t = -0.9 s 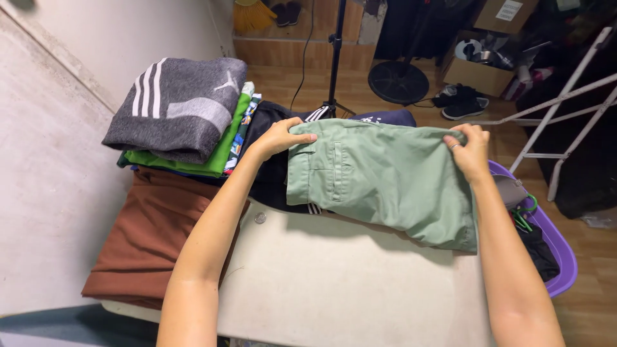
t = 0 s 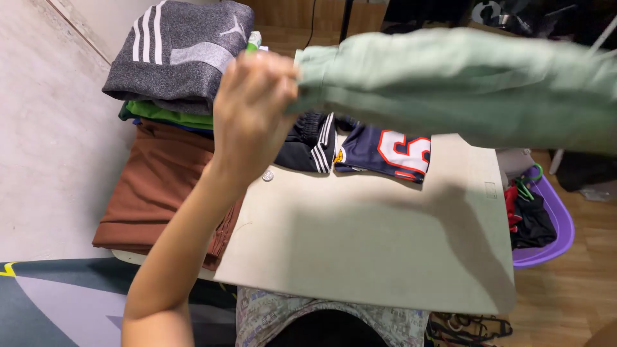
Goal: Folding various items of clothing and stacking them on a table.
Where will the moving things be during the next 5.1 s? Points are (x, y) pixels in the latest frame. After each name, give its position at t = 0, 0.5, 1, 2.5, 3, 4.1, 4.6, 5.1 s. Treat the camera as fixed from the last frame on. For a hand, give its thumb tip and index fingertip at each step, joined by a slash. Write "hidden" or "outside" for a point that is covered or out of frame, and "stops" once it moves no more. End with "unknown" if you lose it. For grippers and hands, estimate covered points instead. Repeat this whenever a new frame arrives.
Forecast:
light green shorts: (453, 87) (401, 224) (397, 215) (413, 212) (366, 217) (357, 209) (351, 190) (338, 121)
left hand: (307, 102)/(290, 95) (316, 273)/(300, 252) (373, 220)/(377, 189) (425, 240)/(431, 214) (313, 164)/(353, 167) (322, 180)/(331, 159) (269, 212)/(274, 197) (230, 205)/(281, 183)

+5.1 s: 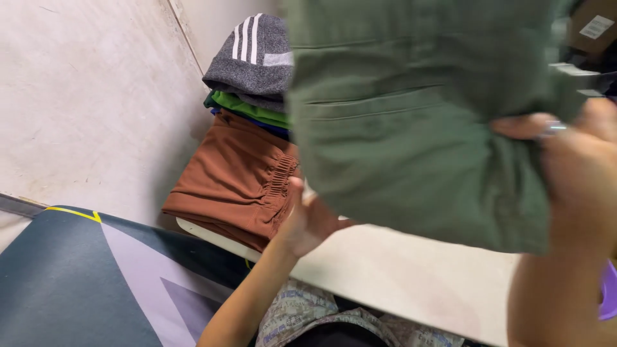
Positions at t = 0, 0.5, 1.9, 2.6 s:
light green shorts: (419, 120) (236, 161) stops
left hand: (303, 180)/(347, 171) (165, 156)/(168, 142) (255, 156)/(233, 134) (526, 242)/(543, 217)
right hand: (502, 126)/(489, 105) (298, 178)/(296, 164) (470, 189)/(485, 210) outside

